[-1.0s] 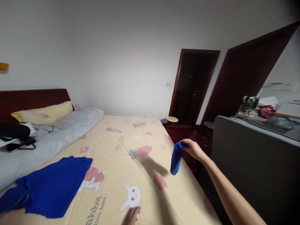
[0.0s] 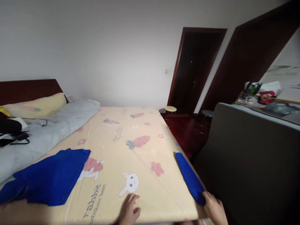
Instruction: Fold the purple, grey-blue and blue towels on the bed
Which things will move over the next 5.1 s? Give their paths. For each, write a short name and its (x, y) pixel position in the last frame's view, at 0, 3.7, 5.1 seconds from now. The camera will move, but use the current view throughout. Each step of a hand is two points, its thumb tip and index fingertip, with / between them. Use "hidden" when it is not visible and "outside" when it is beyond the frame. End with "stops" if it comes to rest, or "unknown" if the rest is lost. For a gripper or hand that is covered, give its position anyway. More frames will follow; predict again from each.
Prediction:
blue towel with white tag: (52, 175) (61, 152) (137, 189)
left hand: (137, 210)/(141, 198) (89, 139)/(94, 135) (136, 188)/(132, 188)
right hand: (209, 202)/(200, 195) (168, 182)/(166, 181) (155, 189)/(154, 193)

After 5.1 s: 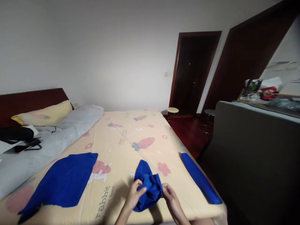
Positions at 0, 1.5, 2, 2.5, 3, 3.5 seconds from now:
blue towel with white tag: (147, 187) (145, 190) (146, 191) (142, 181) stops
left hand: (146, 187)/(141, 188) (111, 176)/(111, 171) (119, 177)/(116, 180) (104, 160)/(102, 162) (100, 159)/(98, 160) (101, 160)/(99, 161)
right hand: (164, 187)/(163, 192) (173, 180)/(170, 178) (169, 199)/(168, 193) (174, 176)/(170, 170) (175, 170)/(177, 168) (179, 160)/(179, 160)

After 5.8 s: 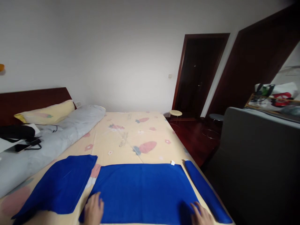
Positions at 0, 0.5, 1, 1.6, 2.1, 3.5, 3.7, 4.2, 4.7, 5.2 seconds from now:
left hand: (100, 201)/(102, 194) (130, 210)/(133, 196) (97, 213)/(97, 202) (130, 222)/(132, 205) (98, 213)/(98, 209) (129, 203)/(131, 190) (98, 205)/(98, 197) (136, 195)/(139, 182) (89, 199)/(91, 192) (139, 189)/(142, 177)

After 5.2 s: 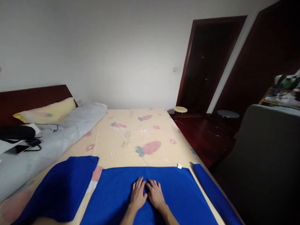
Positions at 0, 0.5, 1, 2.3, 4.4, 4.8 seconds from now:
left hand: (143, 195)/(146, 181) (101, 194)/(103, 186) (132, 183)/(135, 173) (112, 175)/(109, 168) (134, 222)/(135, 205) outside/(147, 211)
right hand: (150, 193)/(144, 183) (191, 195)/(189, 188) (156, 183)/(152, 175) (180, 176)/(183, 170) outside/(161, 212) outside/(150, 214)

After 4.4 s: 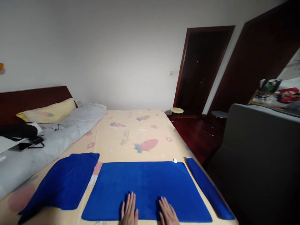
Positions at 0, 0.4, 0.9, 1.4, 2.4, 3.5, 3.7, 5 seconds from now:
left hand: (133, 211)/(133, 196) (141, 217)/(145, 201) (100, 224)/(101, 205) (104, 214)/(103, 197) (106, 206)/(104, 193) (136, 178)/(137, 168) (136, 175)/(136, 167) (145, 171)/(147, 165)
right hand: (162, 213)/(157, 201) (154, 216)/(147, 203) (191, 223)/(188, 206) (190, 215)/(188, 200) unknown

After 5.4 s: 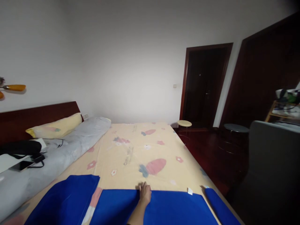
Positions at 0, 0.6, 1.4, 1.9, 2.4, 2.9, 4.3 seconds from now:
blue towel with white tag: (150, 211) (160, 216) (142, 222) (148, 214) (144, 221) (141, 176) outside

